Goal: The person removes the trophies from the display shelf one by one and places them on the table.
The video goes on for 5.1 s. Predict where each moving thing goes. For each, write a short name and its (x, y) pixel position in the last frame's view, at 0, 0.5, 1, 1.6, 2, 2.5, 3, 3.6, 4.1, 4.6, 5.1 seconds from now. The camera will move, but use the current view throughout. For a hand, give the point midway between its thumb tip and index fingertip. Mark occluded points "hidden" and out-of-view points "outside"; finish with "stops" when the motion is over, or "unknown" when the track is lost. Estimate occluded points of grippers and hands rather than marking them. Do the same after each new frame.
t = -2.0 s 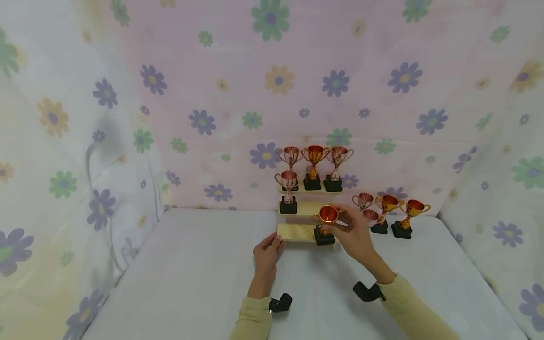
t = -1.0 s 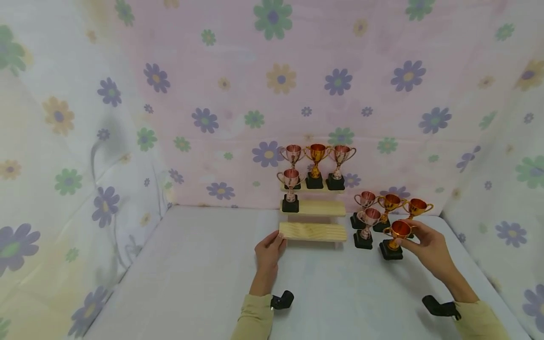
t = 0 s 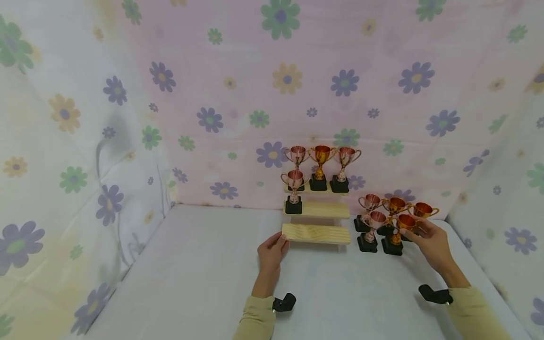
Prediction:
rose-gold trophy with black base: (294, 192) (294, 192) (294, 192) (294, 192) (294, 192) (294, 192) (294, 192) (293, 193) (293, 197) (308, 218) (351, 258)
right hand: (399, 221) (398, 222) (390, 264) (335, 218) (313, 188) (296, 178) (288, 177) (287, 179) (288, 187) (302, 211) (350, 251)

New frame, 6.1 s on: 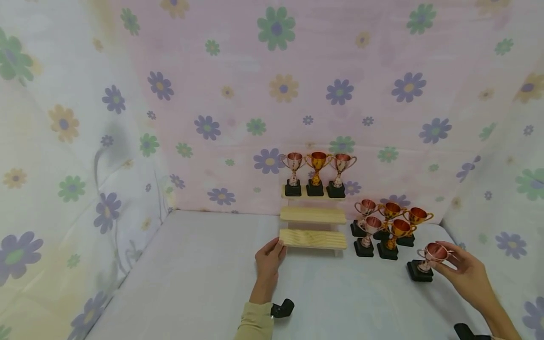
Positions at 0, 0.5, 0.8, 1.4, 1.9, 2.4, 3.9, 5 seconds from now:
rose-gold trophy with black base: (428, 262) (421, 246) stops
left hand: (276, 240) (275, 241) (276, 241) (276, 241) (277, 240) (270, 243) (282, 170) (292, 162)
right hand: (426, 252) (420, 235) (419, 232) (418, 234) (417, 264) (351, 273) (338, 242) (338, 242)

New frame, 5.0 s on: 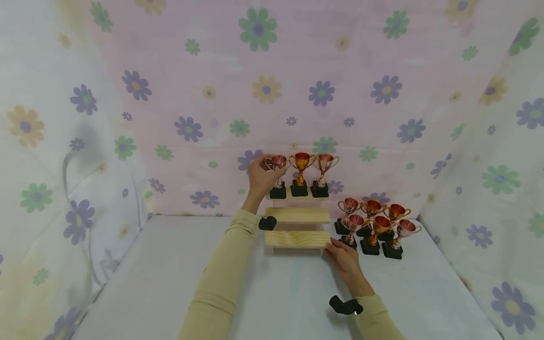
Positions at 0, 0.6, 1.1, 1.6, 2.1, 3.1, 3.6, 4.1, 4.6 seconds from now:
rose-gold trophy with black base: (278, 177) (276, 182) (252, 202) (248, 221) (250, 217) (252, 211) stops
left hand: (276, 163) (272, 170) (246, 193) (244, 208) (247, 205) (246, 202) (246, 203) stops

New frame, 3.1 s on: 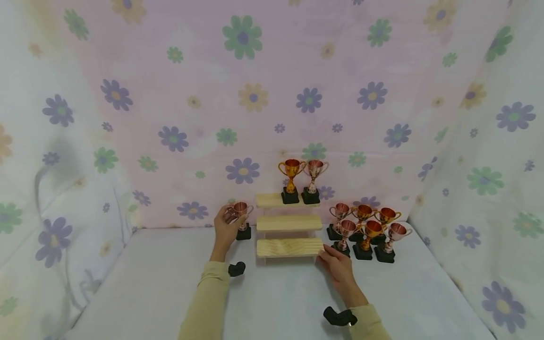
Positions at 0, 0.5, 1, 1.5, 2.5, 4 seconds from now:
left hand: (237, 210) (237, 212) (237, 212) (238, 214) (253, 200) (281, 169)

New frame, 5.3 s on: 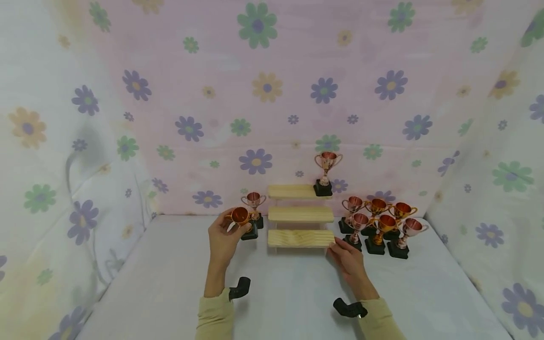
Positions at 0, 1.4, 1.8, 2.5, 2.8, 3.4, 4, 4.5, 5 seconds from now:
gold trophy with black base: (244, 224) (230, 214) stops
left hand: (239, 217) (225, 202) (224, 204) (218, 206) (224, 196) (303, 177) (320, 160) (324, 159) (317, 167)

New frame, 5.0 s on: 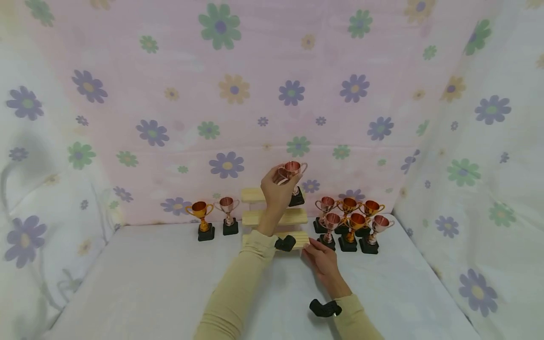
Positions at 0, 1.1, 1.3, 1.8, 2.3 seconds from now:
rose-gold trophy with black base: (294, 183) (204, 236) (194, 241) (179, 228) (178, 225)
left hand: (289, 169) (198, 230) (188, 235) (170, 218) (167, 214)

